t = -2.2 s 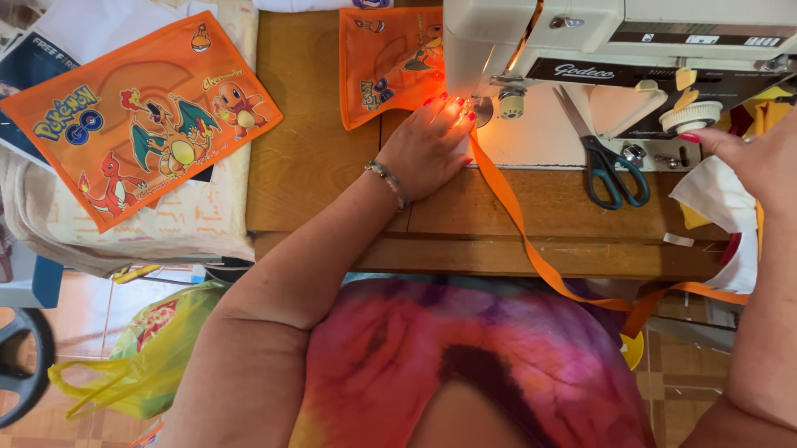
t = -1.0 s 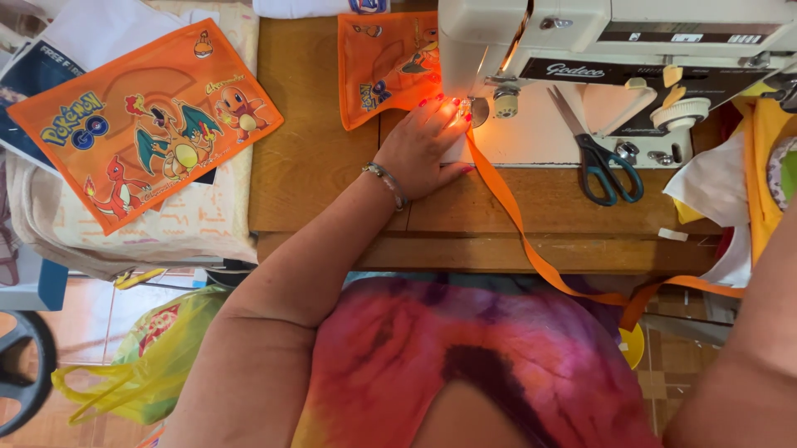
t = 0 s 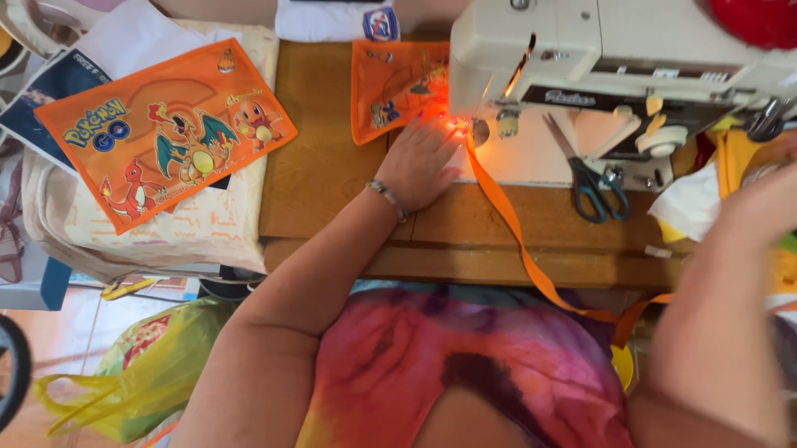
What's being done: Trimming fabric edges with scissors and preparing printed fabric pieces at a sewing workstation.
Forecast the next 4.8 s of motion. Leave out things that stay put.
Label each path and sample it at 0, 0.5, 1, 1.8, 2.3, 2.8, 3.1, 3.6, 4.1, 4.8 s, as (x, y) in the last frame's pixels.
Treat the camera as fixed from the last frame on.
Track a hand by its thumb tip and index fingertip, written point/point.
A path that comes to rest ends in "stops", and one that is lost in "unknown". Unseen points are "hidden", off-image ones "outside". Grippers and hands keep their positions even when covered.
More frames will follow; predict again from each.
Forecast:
black and teal scissors: (584, 173) (584, 173) (574, 170) (605, 218) (478, 246) (435, 211) (428, 209) (421, 207) (426, 207) (450, 216)
orange-edged Pokémon fabric piece: (403, 90) (392, 93) (406, 207) (409, 235) (412, 248) (406, 248) (402, 247) (398, 247) (402, 246) (383, 287)
orange binding tape: (526, 259) (526, 259) (572, 254) (556, 240) (517, 214) (507, 211) (505, 210) (505, 212) (512, 206) (512, 206)
left hand: (456, 173)/(460, 136) (361, 146)/(370, 136) (447, 201)/(428, 201) (414, 169)/(407, 176) (415, 180)/(427, 189) (416, 181)/(426, 190) (413, 180)/(424, 188) (412, 180)/(420, 187) (410, 179)/(418, 186) (407, 233)/(400, 246)
right hand: outside/(780, 146) (516, 109)/(509, 114) (579, 178)/(580, 170) (636, 256)/(628, 205) (491, 257)/(477, 256) (442, 237)/(443, 224) (436, 234)/(438, 220) (430, 230)/(433, 231) (438, 229)/(437, 219) (422, 264)/(424, 252)

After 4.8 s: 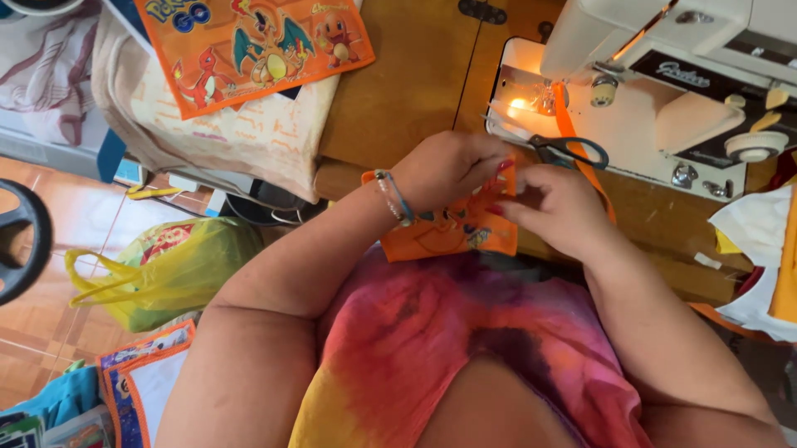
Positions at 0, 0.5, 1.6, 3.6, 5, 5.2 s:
orange-edged Pokémon fabric piece: (455, 218) (454, 179) (258, 18) hidden outside (317, 28)
orange-edged Pokémon fabric piece: (255, 44) (255, 44) (255, 44) (255, 44) (255, 44) outside
stack of printed fabric sheets with dark blue top print: (124, 19) (124, 19) (124, 19) (139, 8) outside outside
left hand: (501, 164)/(489, 178) (388, 130)/(373, 134) outside/(171, 10) (135, 44)/(140, 47) (141, 9)/outside (132, 43)/(120, 45)
right hand: (494, 206)/(498, 195) (541, 141)/(541, 144) (479, 161)/(471, 155) outside (203, 5)/(216, 10) outside

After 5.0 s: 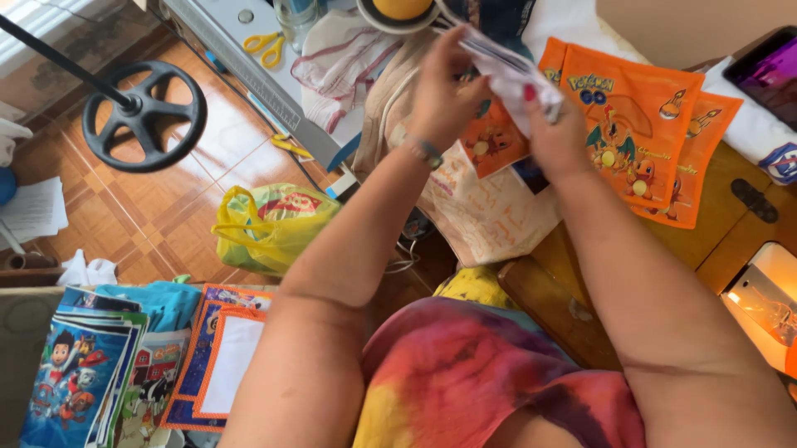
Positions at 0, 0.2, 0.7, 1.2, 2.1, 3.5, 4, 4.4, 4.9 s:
black and teal scissors: outside outside outside outside outside (759, 383) (791, 412) outside outside
orange-edged Pokémon fabric piece: (616, 124) (618, 166) (636, 165) (690, 167) (626, 159) stops
orange-edged Pokémon fabric piece: (700, 149) (719, 126) (620, 196) (664, 209) (542, 147) stops
stack of printed fabric sheets with dark blue top print: (504, 68) (597, 53) (631, 86) (700, 75) (461, 106) stops
unbound Pokémon print with white backing: (494, 139) (494, 139) (555, 99) (667, 46) outside hidden hidden hidden outside
left hand: (480, 82)/(461, 36) (456, 105)/(424, 85) (486, 105)/(456, 57) (590, 50)/outside (359, 352)/(383, 298) outside outside outside (565, 279)/(586, 238)
right hand: (526, 97)/(526, 101) (643, 54)/(630, 57) (709, 94)/(687, 81) outside (452, 284)/(432, 254) (758, 399)/outside outside outside outside

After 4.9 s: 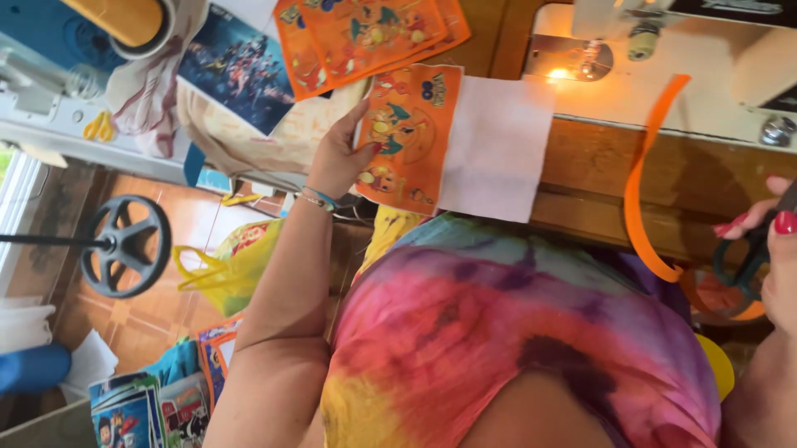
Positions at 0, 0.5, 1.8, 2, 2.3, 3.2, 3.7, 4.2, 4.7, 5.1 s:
black and teal scissors: (753, 249) (537, 222) (665, 162) (646, 125) (581, 192) (508, 100) (528, 100) (609, 44) (634, 121) (589, 136)
unbound Pokémon print with white backing: (451, 143) (449, 145) (514, 170) (512, 170) (511, 167) (525, 178) (542, 180) (549, 183) (543, 182) (538, 185)
left hand: (377, 144)/(368, 102) (365, 188)/(356, 149) (453, 98)/(442, 103) (466, 109)/(462, 112) (470, 125)/(466, 126) (465, 145)/(481, 133) (520, 168)/(518, 146) (518, 163)/(513, 156) (510, 157)/(501, 150) (510, 157)/(503, 154)
right hand: (780, 218)/(767, 187) (551, 229)/(541, 202) (627, 148)/(653, 153) (630, 152)/(648, 138) (580, 221)/(567, 220) (508, 150)/(503, 111) (524, 154)/(524, 118) (608, 110)/(585, 72) (655, 192)/(630, 133) (623, 184)/(588, 147)

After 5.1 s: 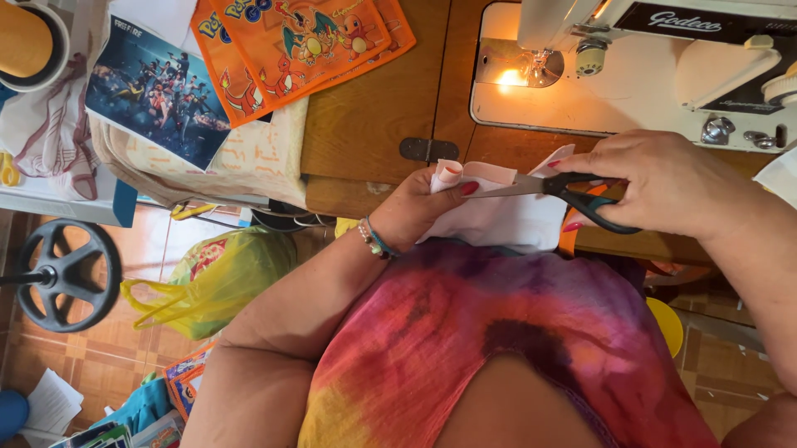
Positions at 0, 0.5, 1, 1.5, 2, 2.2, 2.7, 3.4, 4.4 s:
black and teal scissors: (554, 187) (548, 189) (549, 191) (549, 194) (542, 195) (532, 194) (538, 194) (526, 196) (516, 195)
unbound Pokémon print with white backing: (504, 214) (500, 214) (496, 213) (496, 215) (494, 215) (494, 218) stops
left hand: (473, 186)/(466, 183) (471, 189)/(468, 184) (466, 189)/(468, 181) (466, 190)/(469, 183) (465, 190)/(460, 180) (470, 195)/(466, 188) (455, 194)/(456, 188) (465, 199)/(467, 194) (462, 201)/(457, 194)
right hand: (587, 205)/(551, 169) (581, 208)/(547, 171) (579, 215)/(551, 177) (572, 218)/(550, 183) (559, 226)/(543, 182) (547, 220)/(534, 181) (563, 217)/(540, 182) (537, 225)/(527, 182) (525, 226)/(521, 186)

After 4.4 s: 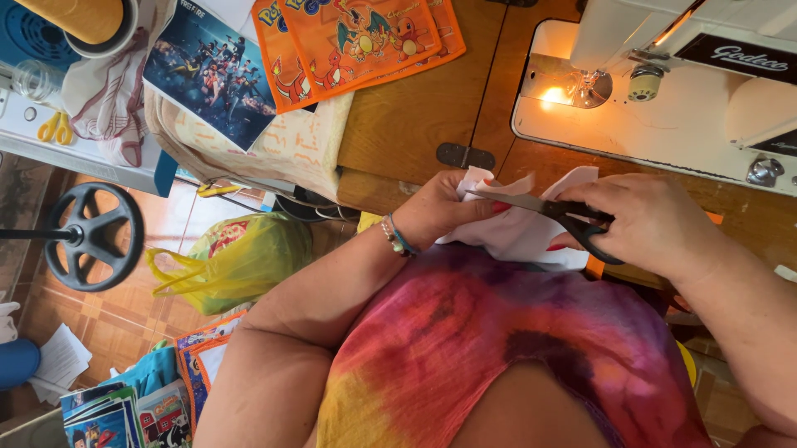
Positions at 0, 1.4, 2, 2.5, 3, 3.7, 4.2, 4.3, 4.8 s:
black and teal scissors: (550, 209) (540, 209) (528, 204) (520, 203) (526, 203) (509, 203) stops
unbound Pokémon print with white backing: (521, 229) (506, 227) (501, 229) (494, 230) (497, 226) (493, 231) stops
left hand: (497, 208)/(492, 201) (474, 199)/(484, 192) (478, 202)/(484, 195) (477, 205)/(490, 191) (468, 197)/(479, 201) (474, 203)/(484, 208) (476, 206)/(492, 204) stops
right hand: (556, 241)/(557, 201) (547, 235)/(547, 204) (535, 236)/(531, 194) (521, 243)/(527, 194) (527, 224)/(526, 204) (510, 243)/(516, 194) (505, 242)/(516, 194) stops

